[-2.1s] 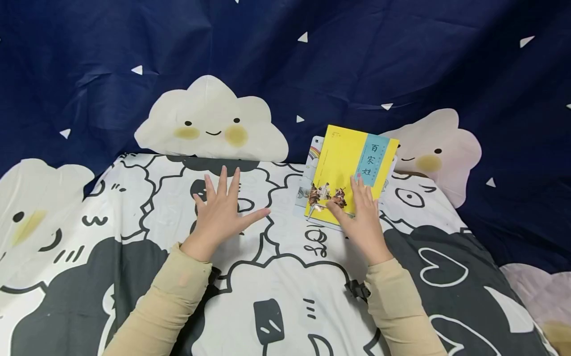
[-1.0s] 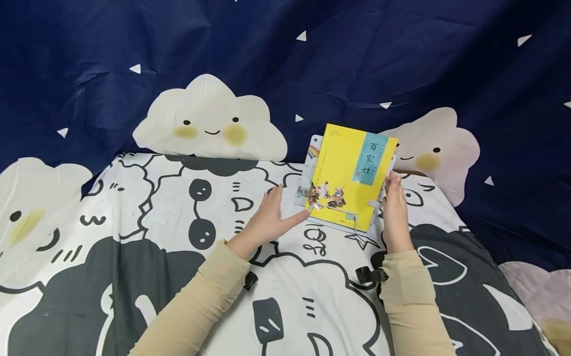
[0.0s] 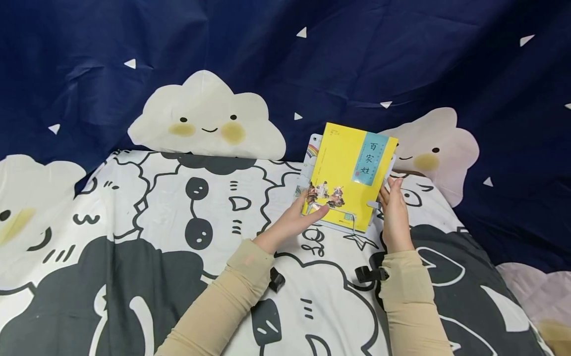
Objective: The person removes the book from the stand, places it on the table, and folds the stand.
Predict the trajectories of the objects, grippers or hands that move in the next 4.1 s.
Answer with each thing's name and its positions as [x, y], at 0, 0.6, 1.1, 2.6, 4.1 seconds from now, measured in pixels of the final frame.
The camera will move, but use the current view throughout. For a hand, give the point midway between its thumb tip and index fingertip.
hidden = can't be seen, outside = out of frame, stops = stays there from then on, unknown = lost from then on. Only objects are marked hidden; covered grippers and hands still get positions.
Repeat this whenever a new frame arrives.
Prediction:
yellow book: [350, 177] [351, 177] [351, 176] [353, 171] [340, 160]
right hand: [401, 177] [397, 177] [398, 178] [399, 176] [382, 172]

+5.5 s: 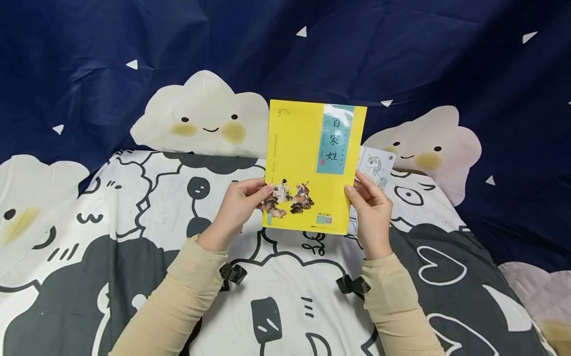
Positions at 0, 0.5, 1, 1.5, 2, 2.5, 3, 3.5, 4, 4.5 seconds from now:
yellow book: [313, 166] [293, 181] [281, 196] [267, 210] [251, 218] [245, 231] [237, 239] [234, 241] [228, 242] [224, 241]
left hand: [281, 184] [265, 184] [255, 194] [243, 204] [230, 210] [222, 223] [216, 227] [212, 229] [207, 228] [204, 227]
right hand: [357, 177] [341, 186] [326, 195] [310, 205] [296, 216] [288, 230] [281, 242] [278, 244] [275, 245] [272, 246]

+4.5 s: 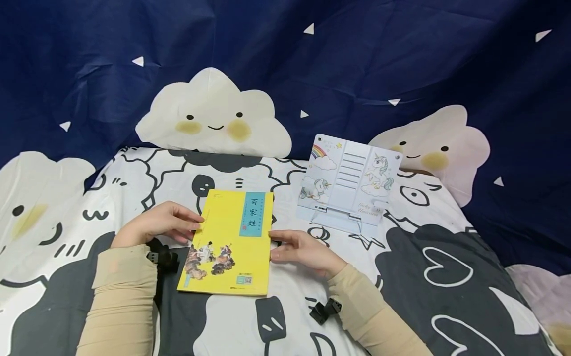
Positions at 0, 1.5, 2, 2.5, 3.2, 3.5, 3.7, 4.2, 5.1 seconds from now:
left hand: [209, 225] [243, 177] [275, 173] [292, 171] [309, 178] [312, 179] unknown
right hand: [277, 245] [332, 194] [369, 187] [395, 184] [407, 190] [407, 191] [406, 192] [405, 193] [398, 200]

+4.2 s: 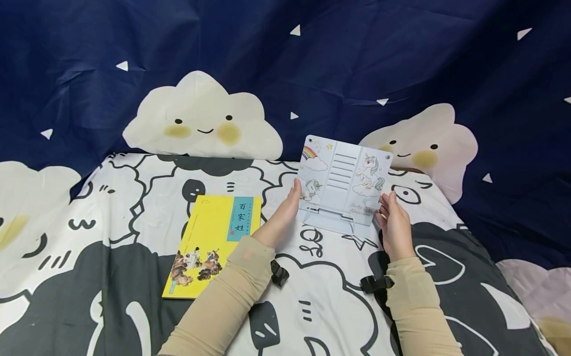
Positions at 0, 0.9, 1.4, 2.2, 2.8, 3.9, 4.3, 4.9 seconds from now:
left hand: [303, 182] [301, 174] [307, 191] [314, 199] [310, 189] [309, 190] [317, 202] [311, 199]
right hand: [395, 192] [389, 199] [388, 197] [390, 202] [383, 200] [356, 212] [353, 215] [343, 214]

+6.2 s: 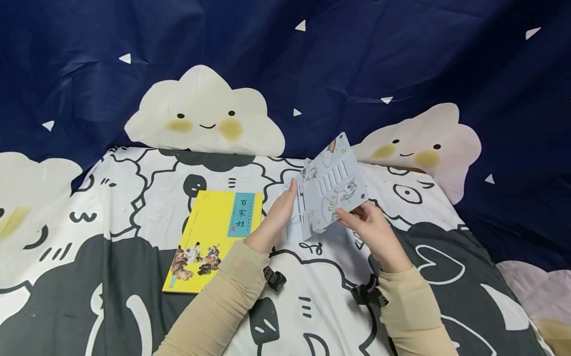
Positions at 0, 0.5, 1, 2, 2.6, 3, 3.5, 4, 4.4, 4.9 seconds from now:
pale blue unicorn book stand: [328, 186] [314, 183] [307, 186] [308, 187] [307, 187] [315, 184] [330, 189] [337, 195] [335, 202] [334, 207]
left hand: [304, 182] [311, 171] [312, 169] unknown
right hand: [343, 207] [319, 207] [308, 215] [337, 216] [335, 202] [346, 192] [368, 190] [386, 205] [385, 220] [381, 233]

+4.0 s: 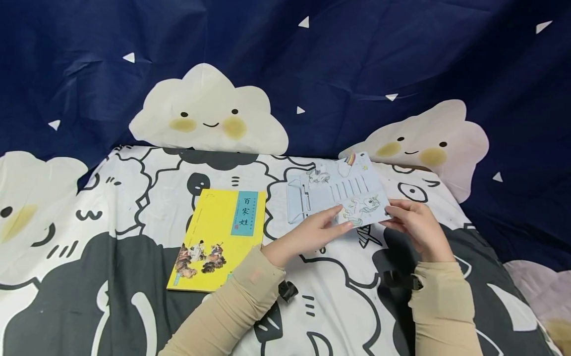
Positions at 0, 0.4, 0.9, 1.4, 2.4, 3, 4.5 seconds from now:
pale blue unicorn book stand: [341, 194] [339, 201] [337, 206] stops
left hand: [353, 214] [328, 199] [311, 201] [318, 216] [317, 226] [318, 225] [331, 229]
right hand: [390, 204] [390, 219] [385, 232] stops

